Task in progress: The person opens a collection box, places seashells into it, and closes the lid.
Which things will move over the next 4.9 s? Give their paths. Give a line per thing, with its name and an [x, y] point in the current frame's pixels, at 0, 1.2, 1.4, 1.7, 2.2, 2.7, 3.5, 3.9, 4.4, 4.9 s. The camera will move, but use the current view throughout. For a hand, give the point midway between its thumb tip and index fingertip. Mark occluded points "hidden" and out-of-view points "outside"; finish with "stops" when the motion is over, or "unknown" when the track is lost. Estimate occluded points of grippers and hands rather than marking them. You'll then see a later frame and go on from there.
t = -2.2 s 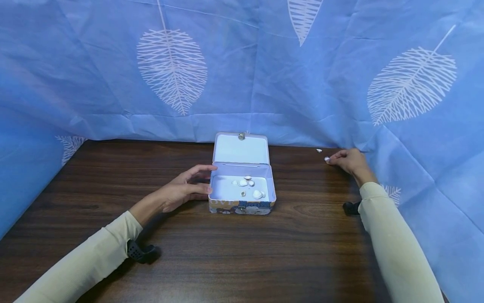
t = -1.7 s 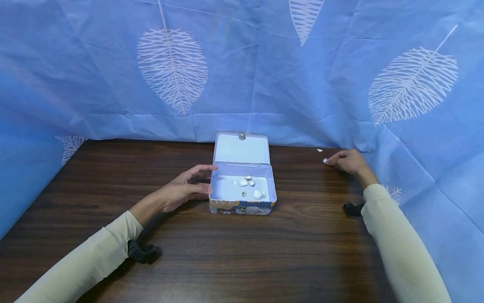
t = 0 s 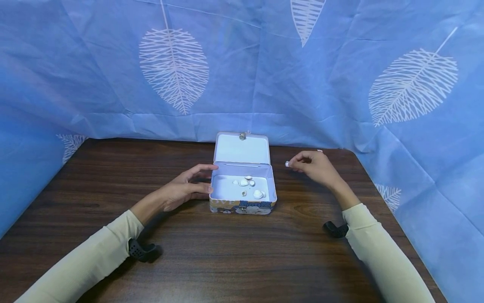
small round white seashell: [287, 164] [258, 164] [254, 167] [252, 188] stops
right hand: [295, 164] [266, 165] [263, 167] [262, 168] [281, 159] [302, 153] [325, 151] [330, 153] [327, 153] [325, 154]

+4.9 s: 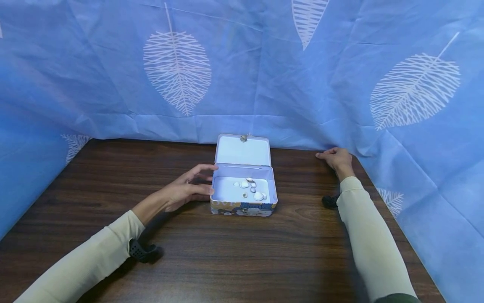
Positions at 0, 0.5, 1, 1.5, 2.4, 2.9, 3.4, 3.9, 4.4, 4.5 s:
small pointed white seashell: hidden hidden hidden [316, 153] [296, 157] [281, 161] [271, 164] [263, 178] stops
right hand: [327, 156] [328, 156] [326, 157] [323, 155] [304, 157] [287, 163] [277, 166] [272, 167] [279, 160] [280, 158]

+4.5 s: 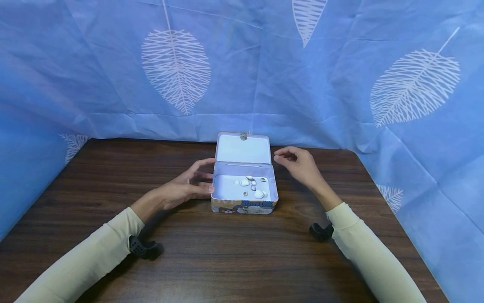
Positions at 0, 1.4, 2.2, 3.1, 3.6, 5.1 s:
patterned tin box with hinged lid: [244, 181] [244, 178] [245, 174] [245, 168] stops
left hand: [219, 173] [224, 144] [222, 138] [221, 140] [219, 145] [225, 160]
right hand: [281, 156] [275, 143] [278, 136] [281, 137] [281, 142] [280, 161]

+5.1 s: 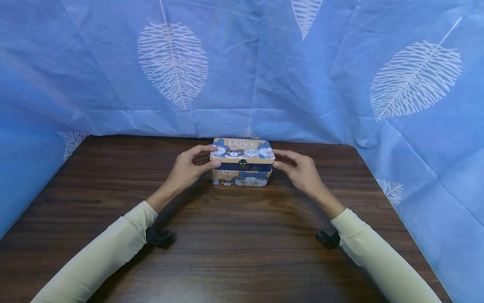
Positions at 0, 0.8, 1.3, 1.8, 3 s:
left hand: [224, 156] [224, 163] [227, 163] [239, 166] [239, 171]
right hand: [279, 157] [278, 165] [278, 169] [266, 178] [253, 183]

